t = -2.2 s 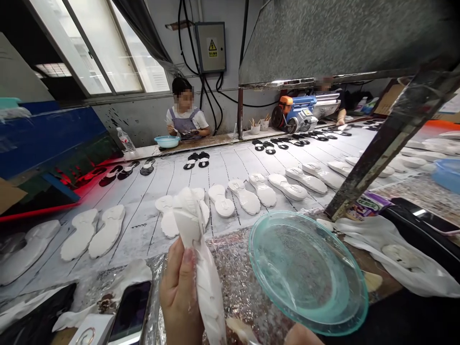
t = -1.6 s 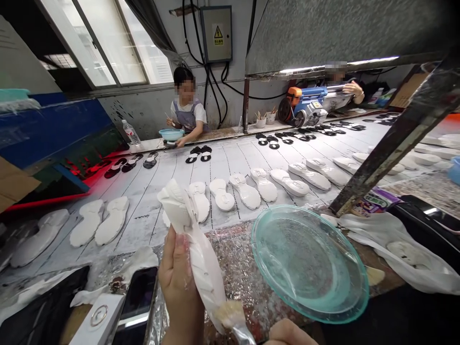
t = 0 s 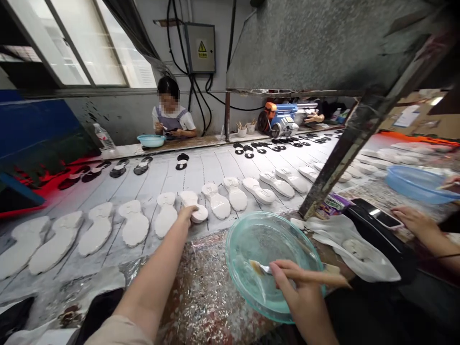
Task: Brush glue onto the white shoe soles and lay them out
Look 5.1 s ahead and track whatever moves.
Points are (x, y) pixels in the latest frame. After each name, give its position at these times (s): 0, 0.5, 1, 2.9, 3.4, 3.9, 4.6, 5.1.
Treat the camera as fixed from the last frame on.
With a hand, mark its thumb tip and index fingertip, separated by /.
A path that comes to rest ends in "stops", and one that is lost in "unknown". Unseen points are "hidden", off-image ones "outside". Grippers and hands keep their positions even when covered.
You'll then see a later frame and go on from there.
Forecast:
wooden-handled glue brush: (295, 274) (279, 264) (250, 339) hidden hidden (293, 261) (281, 306) (269, 315)
white shoe sole: (193, 205) (190, 259) (199, 259) (191, 263) (201, 282) (141, 237) (200, 270) (190, 264)
left hand: (195, 199)/(195, 200) (183, 248)/(201, 244) (189, 244)/(207, 246) (174, 242)/(199, 240) (192, 262)/(207, 259) (148, 250)/(171, 234) (194, 275)/(203, 264) (180, 248)/(201, 240)
right hand: (273, 268)/(272, 271) (260, 261)/(263, 276) (244, 332)/(235, 327) unknown

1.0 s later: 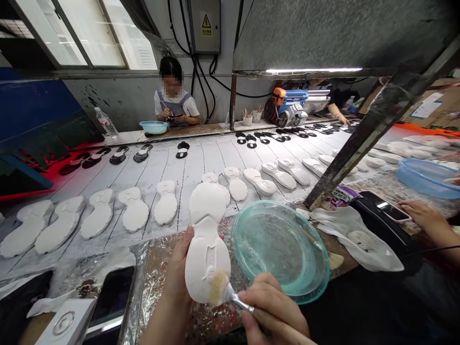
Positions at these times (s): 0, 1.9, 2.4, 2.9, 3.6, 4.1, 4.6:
wooden-handled glue brush: (259, 314) hidden hidden (299, 247) (290, 287) (277, 294) (265, 302)
white shoe sole: (207, 241) (199, 245) (210, 263) (150, 219) (209, 251) (198, 246) (195, 251)
left hand: (196, 227)/(214, 230) (182, 225)/(206, 224) (201, 244)/(214, 242) (156, 231)/(178, 217) (203, 256)/(211, 247) (187, 230)/(208, 224) (183, 226)/(209, 223)

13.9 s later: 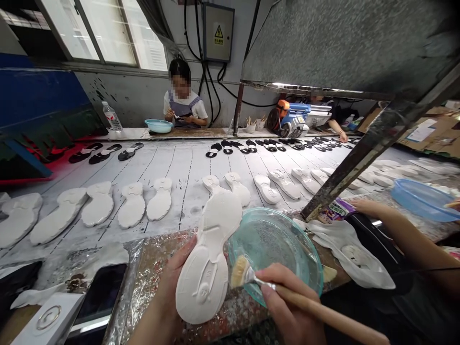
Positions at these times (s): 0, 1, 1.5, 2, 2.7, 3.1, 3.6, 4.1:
wooden-handled glue brush: (295, 299) hidden hidden hidden (269, 253) (267, 275) (264, 291) (260, 309)
white shoe sole: (208, 255) (197, 246) (191, 241) (214, 257) (179, 272) (205, 257) (192, 252) (186, 253)

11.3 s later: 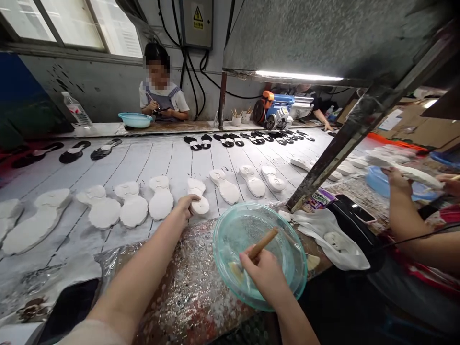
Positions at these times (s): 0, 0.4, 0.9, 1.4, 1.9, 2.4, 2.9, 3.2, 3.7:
wooden-handled glue brush: (254, 252) (255, 252) outside outside outside outside outside outside (294, 319)
white shoe sole: (198, 196) (164, 225) (177, 268) (182, 277) (160, 278) (158, 280) (155, 282) (183, 290) (163, 301)
left hand: (199, 192)/(199, 193) (154, 234)/(169, 217) (178, 244)/(195, 247) (176, 242)/(197, 237) (160, 242)/(181, 238) unknown
right hand: (242, 255)/(244, 263) (239, 253)/(246, 269) outside (252, 326)/(243, 329) outside unknown

